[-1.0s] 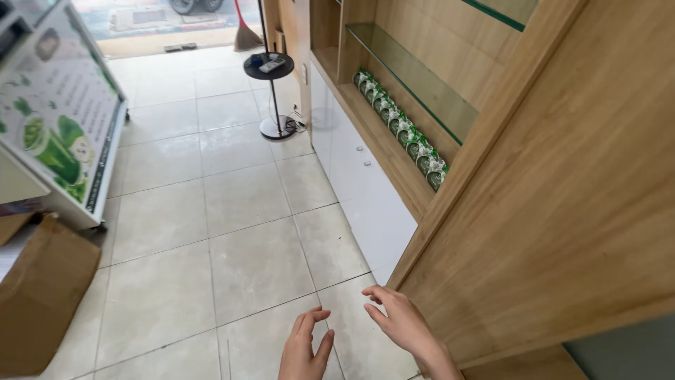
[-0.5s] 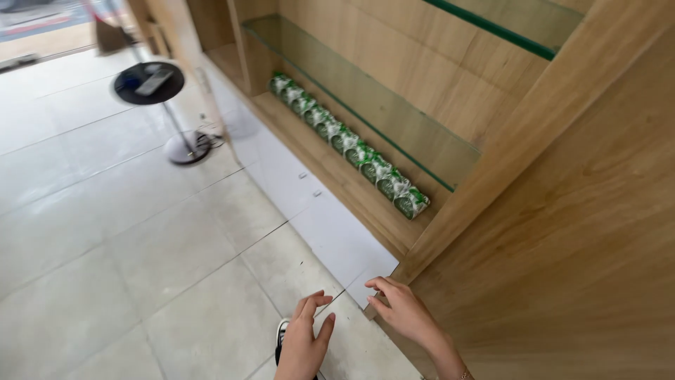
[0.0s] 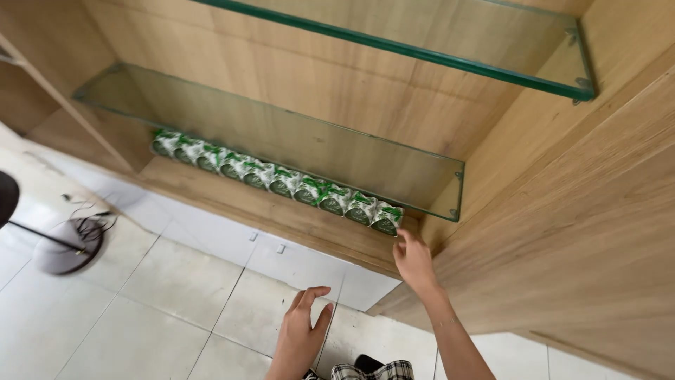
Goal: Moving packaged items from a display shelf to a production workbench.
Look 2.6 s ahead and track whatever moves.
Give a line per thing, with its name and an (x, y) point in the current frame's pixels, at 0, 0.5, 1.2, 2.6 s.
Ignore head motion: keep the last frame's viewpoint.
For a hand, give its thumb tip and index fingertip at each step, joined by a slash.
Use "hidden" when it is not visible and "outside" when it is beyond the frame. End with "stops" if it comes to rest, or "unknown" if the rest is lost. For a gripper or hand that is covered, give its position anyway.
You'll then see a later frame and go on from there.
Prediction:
green and white packaged pouch: (387, 218) (360, 189) (397, 201) hidden
left hand: (330, 307)/(327, 292) (319, 271)/(319, 258) (366, 256)/(357, 224) outside
right hand: (394, 247)/(396, 233) (373, 204)/(376, 196) (415, 221)/(410, 228) outside

